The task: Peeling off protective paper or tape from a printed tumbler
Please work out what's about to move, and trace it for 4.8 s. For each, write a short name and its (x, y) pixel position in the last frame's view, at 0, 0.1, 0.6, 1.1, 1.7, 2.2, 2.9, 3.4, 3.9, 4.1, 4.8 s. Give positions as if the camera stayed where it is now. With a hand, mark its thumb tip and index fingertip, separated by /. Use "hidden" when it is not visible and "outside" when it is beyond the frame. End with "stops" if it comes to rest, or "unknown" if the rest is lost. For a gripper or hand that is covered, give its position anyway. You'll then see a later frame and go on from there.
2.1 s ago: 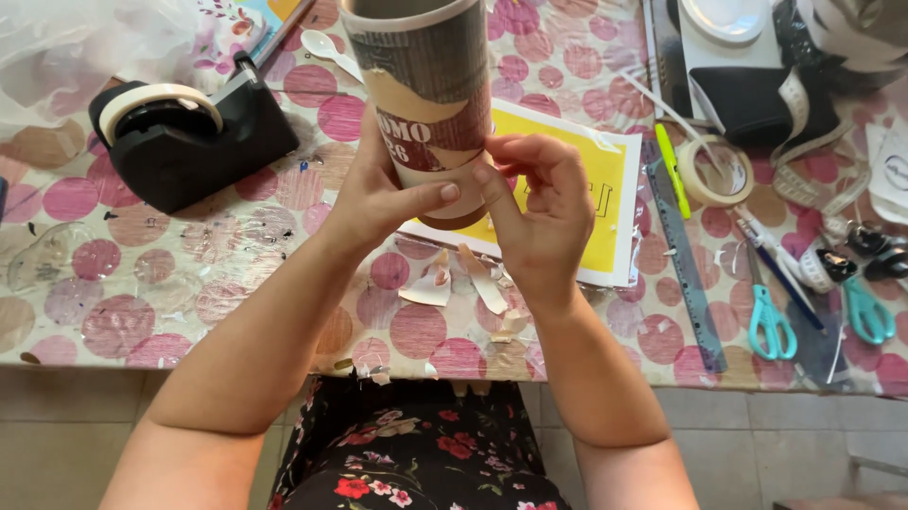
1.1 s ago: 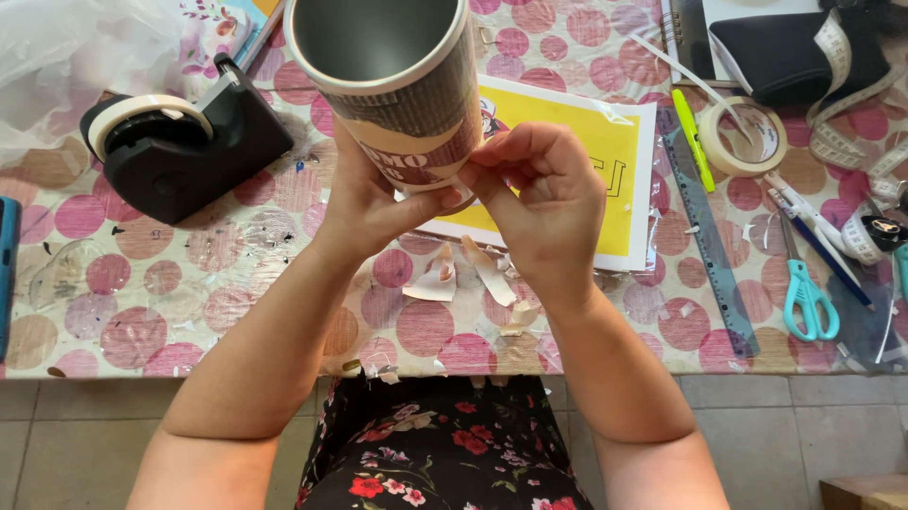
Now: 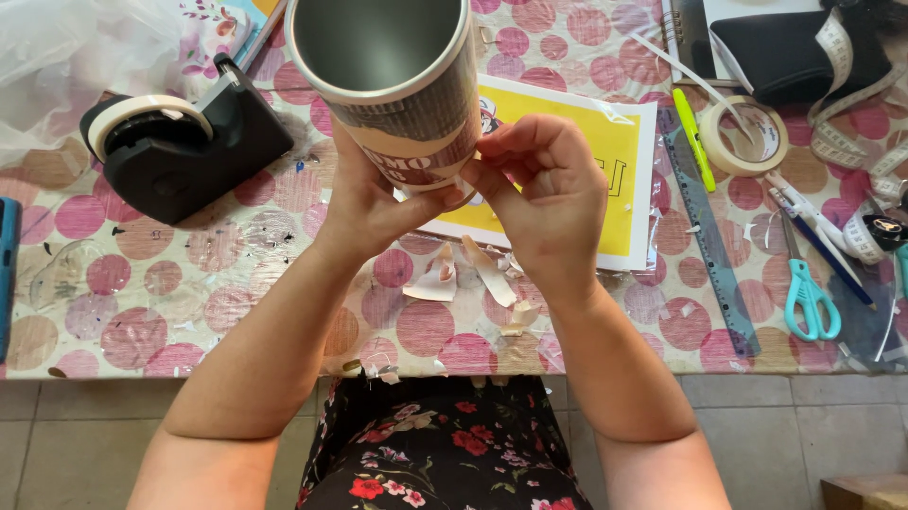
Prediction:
printed tumbler: (397, 88) (395, 89) (388, 87) (390, 87) (390, 87) (388, 86) (394, 90) (395, 90) (402, 87) (407, 87) (465, 104)
left hand: (460, 195)/(390, 105) (460, 195)/(391, 109) (462, 195)/(417, 118) (459, 192)/(400, 112) (461, 190)/(400, 112) (460, 192)/(403, 115) (458, 193)/(392, 113) (459, 193)/(391, 110) (461, 193)/(384, 102) (463, 193)/(386, 97) (474, 195)/(399, 74)
right hand: (466, 171)/(503, 139) (465, 171)/(499, 142) (463, 171)/(507, 139) (464, 172)/(503, 143) (463, 171)/(503, 143) (466, 169)/(504, 142) (466, 171)/(537, 145) (466, 172)/(534, 148) (469, 171)/(532, 147) (467, 171)/(528, 149) (493, 146)/(553, 147)

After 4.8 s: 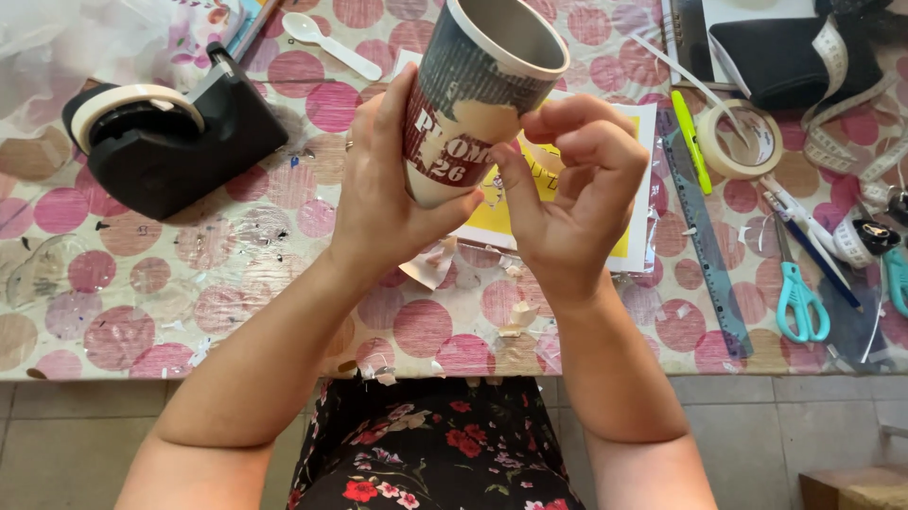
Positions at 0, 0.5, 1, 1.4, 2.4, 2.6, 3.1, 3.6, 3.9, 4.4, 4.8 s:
left hand: (477, 196)/(405, 70) (473, 193)/(405, 79) (463, 191)/(404, 78) (460, 192)/(406, 81) (460, 195)/(405, 82) (458, 193)/(403, 80) (459, 192)/(414, 86) (461, 190)/(402, 79) (459, 188)/(401, 78) (461, 186)/(405, 81) (461, 188)/(397, 74)
right hand: (502, 146)/(566, 150) (520, 136)/(564, 146) (517, 132)/(558, 142) (519, 135)/(549, 142) (525, 129)/(544, 162) (521, 124)/(559, 149) (536, 122)/(552, 151) (513, 131)/(542, 158) (516, 127)/(558, 152) (528, 121)/(534, 153) (485, 125)/(557, 110)

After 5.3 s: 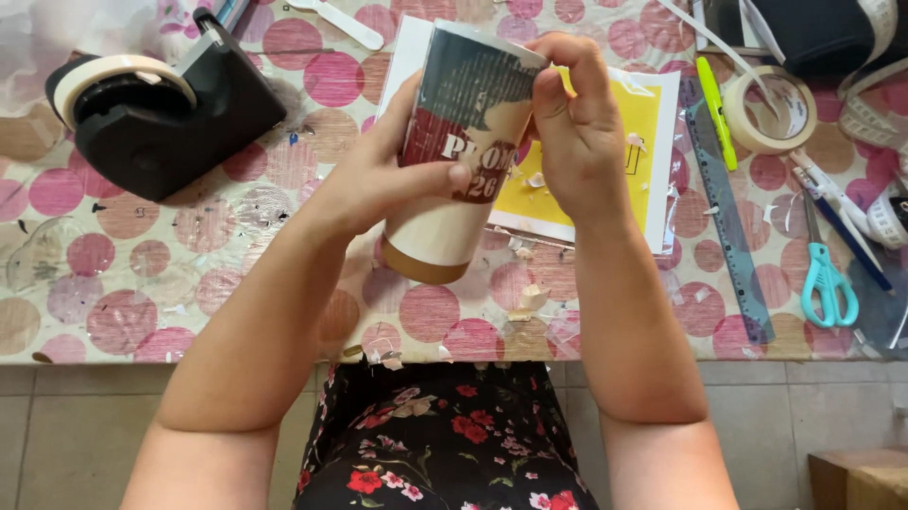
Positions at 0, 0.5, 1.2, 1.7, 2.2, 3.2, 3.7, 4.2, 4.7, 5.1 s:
printed tumbler: (457, 149) (450, 133) (448, 124) (443, 121) (444, 121) (446, 123) (442, 122) (439, 118) (444, 120) (446, 119)
left hand: (464, 166)/(459, 66) (481, 163)/(410, 32) (479, 160)/(393, 28) (477, 157)/(383, 25) (477, 160)/(386, 28) (478, 162)/(386, 28) (478, 155)/(383, 24) (475, 153)/(384, 23) stops
right hand: (545, 73)/(534, 68) (504, 114)/(538, 97) (507, 118)/(505, 111) (505, 112)/(505, 107) (502, 114)/(504, 111) (506, 113)/(507, 113) (503, 115)/(505, 110) (504, 115)/(502, 112) (510, 111)/(509, 110) (513, 112)/(511, 112)

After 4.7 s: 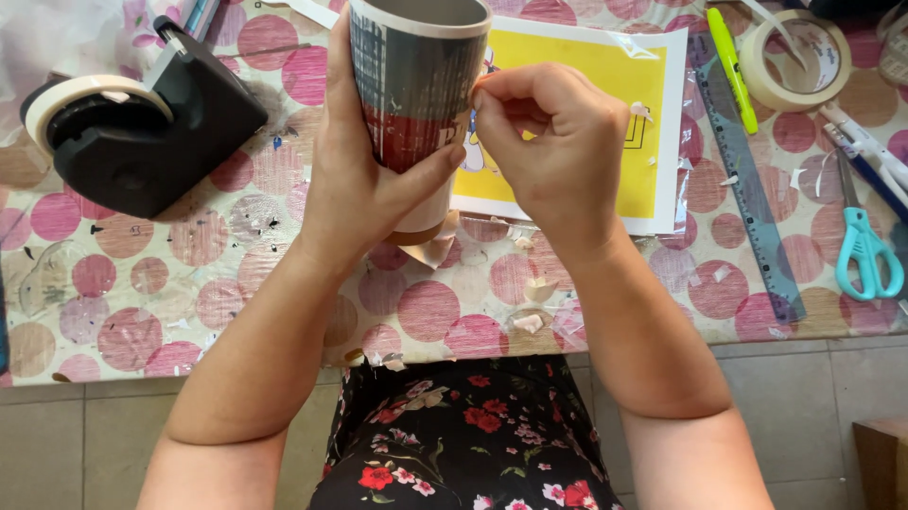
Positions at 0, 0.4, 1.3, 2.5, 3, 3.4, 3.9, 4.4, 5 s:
printed tumbler: (416, 111) (418, 110) (415, 124) (426, 130) (428, 130) (417, 126) (428, 129) (412, 123) (404, 118)
left hand: (457, 145)/(340, 13) (454, 149)/(344, 9) (433, 151)/(374, 16) (450, 165)/(395, 22) (450, 160)/(398, 19) (439, 150)/(369, 15) (452, 156)/(392, 21) (438, 141)/(366, 17) (413, 128)/(376, 24)
right hand: (485, 95)/(482, 94) (488, 96)/(484, 96) (474, 97)/(515, 64) (512, 92)/(535, 110) (504, 96)/(532, 127) (485, 92)/(532, 110) (495, 101)/(532, 126) (460, 115)/(502, 105) (461, 122)/(481, 134)

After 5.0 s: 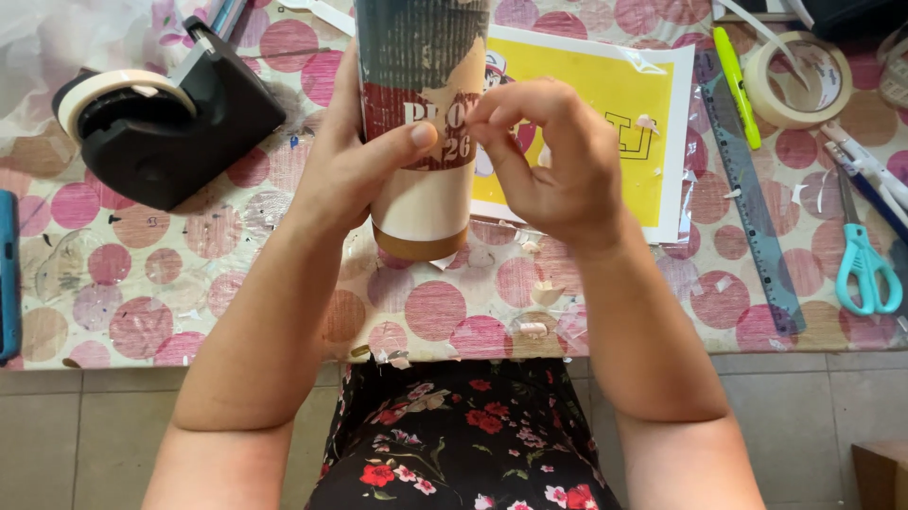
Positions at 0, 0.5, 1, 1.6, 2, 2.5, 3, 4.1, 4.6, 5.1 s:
printed tumbler: (421, 120) (428, 127) (431, 130) (438, 124) (438, 125) (437, 128) (436, 126) (401, 153) stops
left hand: (430, 130)/(398, 30) (412, 131)/(404, 31) (418, 136)/(407, 30) (440, 155)/(391, 21) (448, 157)/(392, 19) (447, 159)/(388, 20) (447, 158)/(385, 18) (437, 165)/(386, 54) (441, 155)/(388, 58) (442, 157)/(390, 59)
right hand: (478, 125)/(497, 136) (507, 93)/(529, 94) (497, 103)/(546, 85) (500, 100)/(538, 80) (506, 97)/(537, 85) (507, 97)/(549, 87) (507, 95)/(546, 91) (467, 139)/(456, 141) (471, 134)/(455, 135) (468, 136)/(461, 128)

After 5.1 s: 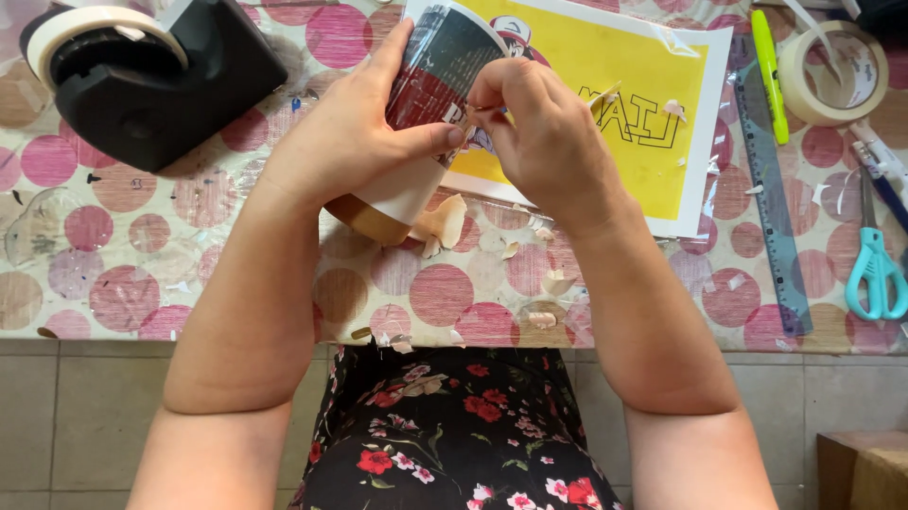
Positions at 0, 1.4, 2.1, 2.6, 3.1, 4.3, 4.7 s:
printed tumbler: (418, 120) (420, 124) (421, 70) (420, 67) (448, 95) (476, 96) (450, 44)
left hand: (463, 132)/(410, 17) (425, 74)/(413, 22) (392, 29)/outside (390, 42)/outside (405, 56)/outside (477, 139)/outside (488, 123)/outside
right hand: (492, 111)/(487, 101) (436, 162)/(475, 124) (446, 128)/(487, 113) (459, 122)/(477, 119) (426, 150)/(463, 80) (519, 105)/outside outside

